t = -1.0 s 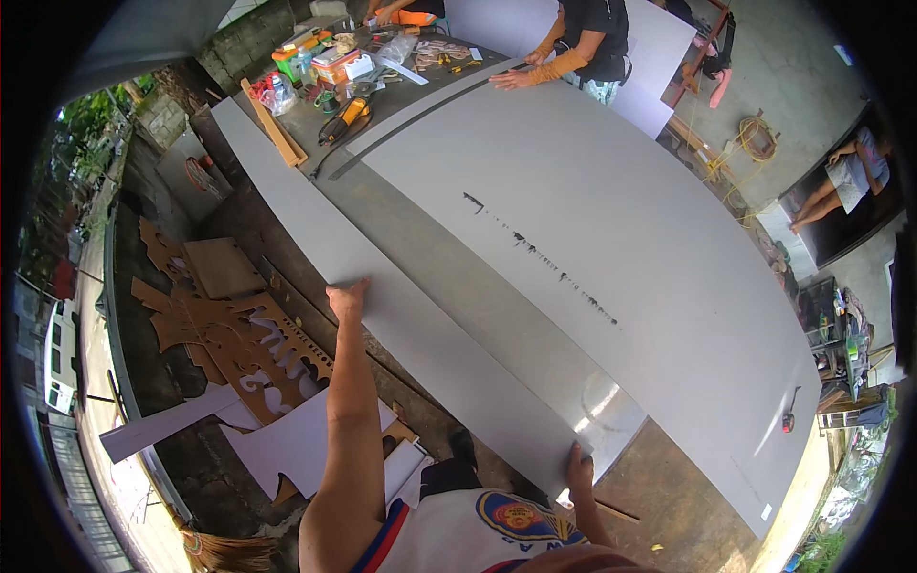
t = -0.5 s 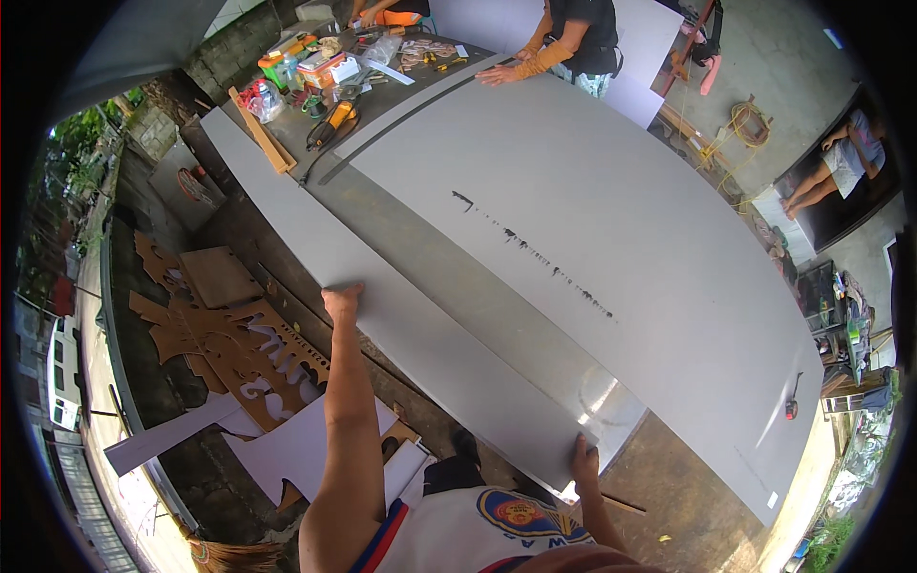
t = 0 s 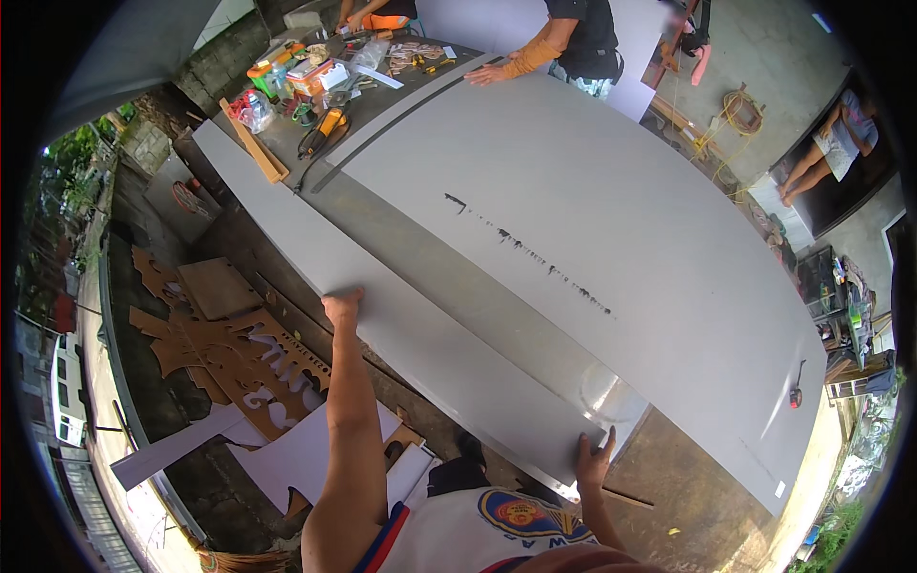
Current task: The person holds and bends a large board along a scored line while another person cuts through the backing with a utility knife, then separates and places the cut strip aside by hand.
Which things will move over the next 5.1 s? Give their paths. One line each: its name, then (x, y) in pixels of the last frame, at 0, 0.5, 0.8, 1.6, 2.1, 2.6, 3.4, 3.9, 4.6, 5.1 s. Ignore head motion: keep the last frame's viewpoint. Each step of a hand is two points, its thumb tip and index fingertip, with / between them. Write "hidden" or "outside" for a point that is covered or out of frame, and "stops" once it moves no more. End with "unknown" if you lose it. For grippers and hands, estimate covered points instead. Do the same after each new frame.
long narrow grey board strip: (390, 308) (395, 306) (396, 304) (397, 303) (397, 312) (403, 316) (394, 311) (388, 312) (399, 319) (417, 333)
left hand: (361, 289)/(334, 296) (365, 288)/(335, 295) (369, 285)/(339, 295) (368, 288)/(342, 301) (351, 284)/(348, 303) (380, 366)/(376, 372) (418, 430)/(416, 432) (429, 458)/(424, 464) (425, 456)/(423, 463) (524, 471)/(525, 468)
right hand: (587, 436)/(610, 429) (588, 436)/(610, 426) (591, 431)/(612, 422) (590, 434)/(611, 423) (589, 434)/(610, 424) (586, 436)/(607, 423) (576, 431)/(602, 416) (574, 432)/(600, 417) (570, 428)/(598, 411) (574, 473)/(590, 450)

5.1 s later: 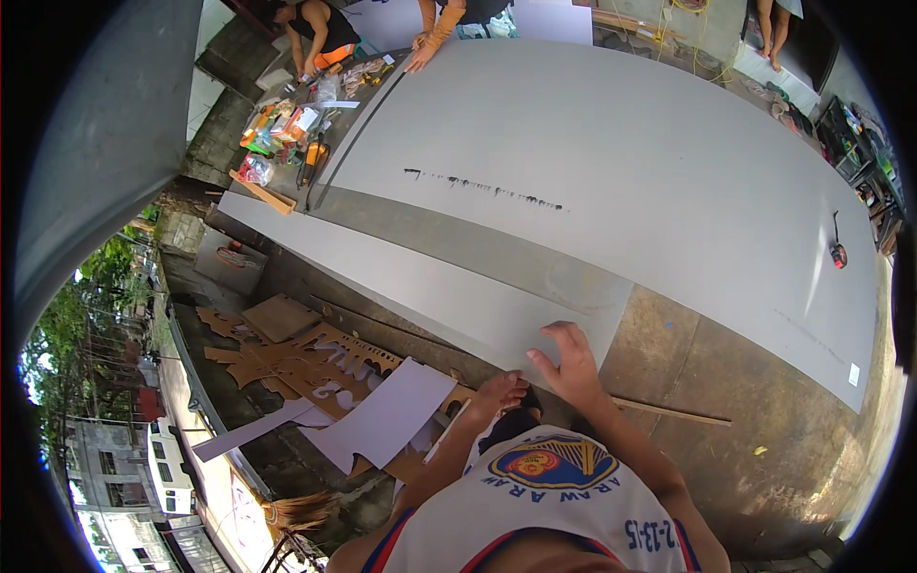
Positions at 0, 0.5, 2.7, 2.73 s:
left hand: (512, 374)/(523, 375) (602, 380)/(608, 339) (757, 414)/(758, 403) (762, 413)/(764, 402)
right hand: (533, 356)/(546, 330) (636, 341)/(583, 336) (813, 475)/(816, 472) (813, 475)/(816, 472)

